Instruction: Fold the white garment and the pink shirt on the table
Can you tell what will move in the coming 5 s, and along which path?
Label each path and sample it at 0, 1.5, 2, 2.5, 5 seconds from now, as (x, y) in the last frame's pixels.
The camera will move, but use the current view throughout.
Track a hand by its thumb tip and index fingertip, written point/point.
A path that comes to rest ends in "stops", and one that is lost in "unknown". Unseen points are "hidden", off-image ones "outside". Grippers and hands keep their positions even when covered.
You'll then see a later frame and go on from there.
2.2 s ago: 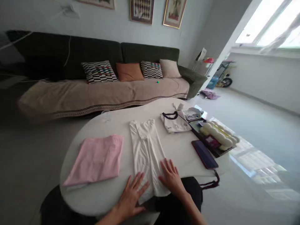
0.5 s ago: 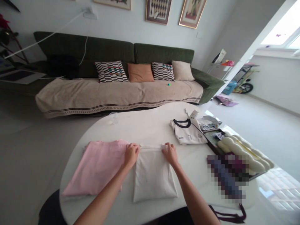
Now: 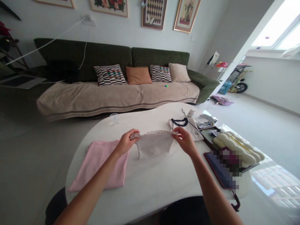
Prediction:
white T-shirt with pink print: (155, 144) (161, 162) (160, 161) (179, 159) (192, 141)
smartphone in magenta case with strap: (221, 170) (221, 170) (221, 170) (221, 170) outside
left hand: (140, 138)/(140, 135) (159, 167)/(157, 154) (149, 163)/(146, 157) (169, 154)/(165, 142) outside/(158, 216)
right hand: (171, 135)/(172, 134) (162, 159)/(161, 150) (172, 164)/(173, 163) (191, 150)/(189, 146) outside

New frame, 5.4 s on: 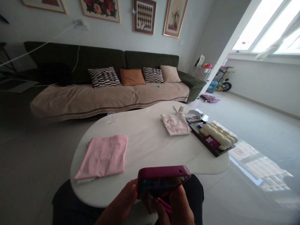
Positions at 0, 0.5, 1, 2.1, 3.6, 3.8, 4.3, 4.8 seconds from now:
smartphone in magenta case with strap: (162, 182) (162, 178) (160, 170) (161, 169) (164, 170) stops

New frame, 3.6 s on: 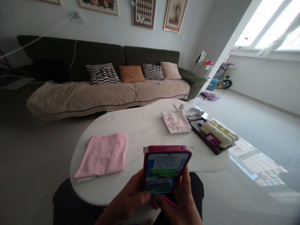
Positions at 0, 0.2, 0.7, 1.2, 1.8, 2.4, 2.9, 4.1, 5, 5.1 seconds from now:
left hand: (153, 196)/(160, 172) (152, 196)/(161, 173) (152, 197)/(159, 171) (150, 194)/(159, 172) (156, 187)/(160, 167) (157, 187)/(160, 168) (153, 192)/(157, 167) (151, 192)/(158, 168) (152, 194)/(155, 167) (153, 194)/(155, 167)
right hand: (159, 193)/(179, 161) (170, 191)/(186, 162) (159, 193)/(186, 163) (168, 190)/(178, 162) (167, 190)/(175, 162) (170, 191)/(177, 163) (163, 186)/(179, 161) (170, 188)/(173, 163) stops

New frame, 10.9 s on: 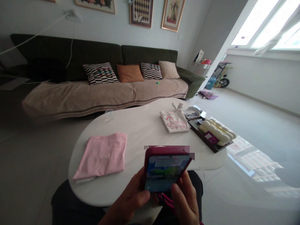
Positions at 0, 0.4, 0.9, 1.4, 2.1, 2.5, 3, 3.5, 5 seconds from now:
left hand: (152, 193)/(160, 165) (150, 191)/(158, 167) (150, 190)/(157, 166) (151, 190)/(157, 165) (152, 191)/(154, 163) (151, 190)/(153, 165) (152, 194)/(156, 166) (152, 192)/(158, 165) (152, 191)/(156, 166)

